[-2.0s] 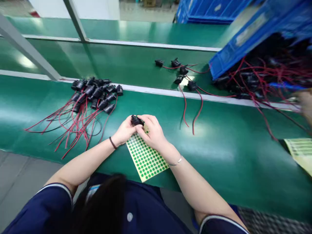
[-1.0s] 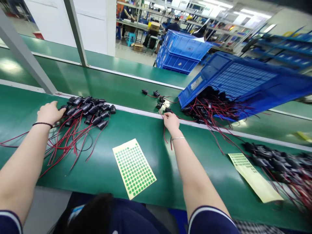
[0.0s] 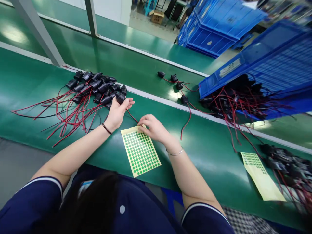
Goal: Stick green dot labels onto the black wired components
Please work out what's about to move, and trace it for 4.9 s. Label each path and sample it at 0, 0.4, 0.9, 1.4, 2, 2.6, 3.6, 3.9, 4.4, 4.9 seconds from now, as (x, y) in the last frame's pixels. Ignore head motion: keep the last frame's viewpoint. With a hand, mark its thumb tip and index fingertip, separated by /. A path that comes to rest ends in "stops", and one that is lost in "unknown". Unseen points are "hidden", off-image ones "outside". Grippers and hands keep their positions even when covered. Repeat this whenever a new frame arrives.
black wired component: (120, 98) (130, 115) (136, 125) (135, 122) (135, 121) (134, 119) (137, 125) stops
sheet of green dot labels: (140, 150) (140, 150) (144, 152) (145, 148) (145, 148) (148, 156) stops
left hand: (130, 99)/(125, 99) (138, 120)/(133, 114) (134, 134)/(137, 124) (136, 131)/(135, 122) (135, 131)/(135, 121) (137, 126)/(134, 118) (136, 129)/(136, 125) stops
right hand: (138, 127)/(136, 125) (136, 142)/(135, 132) (139, 134)/(138, 128) (141, 132)/(139, 132) (145, 130)/(144, 132) (140, 128)/(140, 128) (140, 128)/(142, 132) (140, 129)/(141, 132) (140, 130)/(142, 131) (139, 129)/(141, 128)

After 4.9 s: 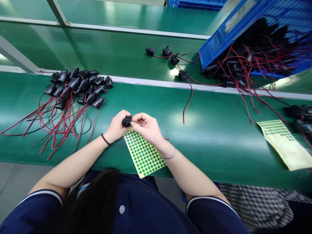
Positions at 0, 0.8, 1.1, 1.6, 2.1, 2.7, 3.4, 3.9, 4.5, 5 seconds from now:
black wired component: (126, 122) (126, 120) (126, 121) (127, 120) (125, 117) (126, 120) (129, 122) outside (51, 80) (44, 89)
black wired component: (183, 75) (183, 75) (183, 75) (183, 75) (183, 75) (183, 75) (183, 75) (183, 75) (183, 76) (127, 92)
green dot label: (131, 124) (130, 121) (130, 121) (130, 119) (127, 117) (130, 122) hidden hidden hidden hidden
left hand: (130, 123)/(130, 120) (133, 123)/(130, 119) (133, 123)/(130, 119) (137, 124)/(130, 120) (131, 122)/(127, 116) (130, 119)/(128, 117) (132, 119)/(131, 118) (10, 80)/outside (58, 81)/(47, 75) (136, 95)/(129, 83)
right hand: (130, 124)/(133, 121) (133, 120)/(130, 121) (133, 120)/(129, 121) (134, 119)/(131, 118) (130, 123)/(124, 117) (133, 123)/(130, 122) (133, 123)/(131, 124) (151, 110)/(149, 107) (182, 78)/(187, 76) (128, 96)/(126, 86)

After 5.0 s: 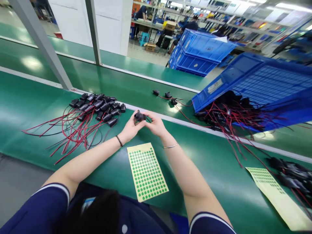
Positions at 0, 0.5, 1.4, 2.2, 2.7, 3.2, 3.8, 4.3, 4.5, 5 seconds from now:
black wired component: (139, 118) (133, 129) (139, 147) (134, 137) (137, 140) (135, 137) (137, 138) (139, 139) stops
green dot label: hidden hidden hidden (142, 136) (143, 140) (141, 140) (139, 141) stops
left hand: (146, 121)/(140, 111) (138, 130)/(135, 126) (135, 147)/(138, 148) (138, 143)/(135, 142) (139, 146)/(136, 144) (137, 141)/(136, 139) (138, 142)/(135, 139) (138, 142)/(136, 141) (136, 142)/(136, 140) (133, 143)/(136, 141)
right hand: (139, 120)/(138, 113) (151, 150)/(148, 145) (149, 147)/(148, 147) (144, 138)/(142, 137) (145, 139)/(145, 141) (139, 148)/(137, 149) (139, 141)/(140, 144) (139, 142)/(140, 144) (138, 144)/(140, 144) (137, 144)/(138, 139)

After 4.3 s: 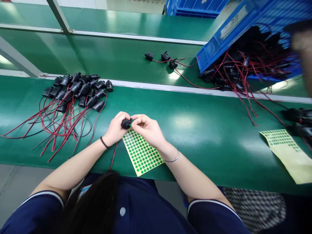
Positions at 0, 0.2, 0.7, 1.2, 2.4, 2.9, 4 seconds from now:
right hand: (131, 125)/(133, 127) (131, 127)/(132, 127) (129, 127)/(131, 121) (132, 124)/(131, 123) stops

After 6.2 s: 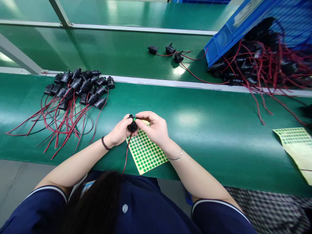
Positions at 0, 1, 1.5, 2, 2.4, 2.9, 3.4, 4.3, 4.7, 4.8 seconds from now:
green dot label: (134, 120) (135, 121) (138, 124) (138, 124) (138, 126) (136, 125) (134, 122) (135, 120) hidden hidden
left hand: (135, 118)/(134, 121) (136, 124)/(133, 122) (136, 130)/(133, 121) (134, 128)/(132, 120) (134, 129)/(133, 121) (134, 129)/(132, 120) (137, 131)/(133, 123) (137, 127)/(131, 121) stops

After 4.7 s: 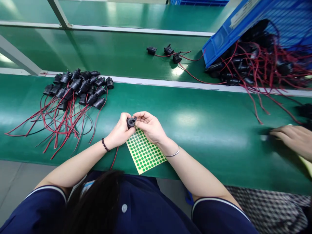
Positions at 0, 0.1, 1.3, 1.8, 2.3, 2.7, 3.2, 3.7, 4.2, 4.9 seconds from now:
black wired component: (131, 122) (131, 121) (130, 124) (130, 120) (86, 100) (53, 84) (53, 87) stops
black wired component: (177, 58) (177, 58) (177, 58) (177, 58) (177, 58) (177, 58) (174, 55) (109, 85) (95, 93) (127, 124)
right hand: (134, 122)/(135, 115) (134, 122)/(135, 115) (136, 124)/(135, 120) (137, 119)/(138, 118) (143, 113)/(143, 112) (170, 84)/(169, 85) (175, 63)/(177, 65) (131, 84)/(137, 88) (135, 127)/(134, 127) (136, 129)/(136, 123)

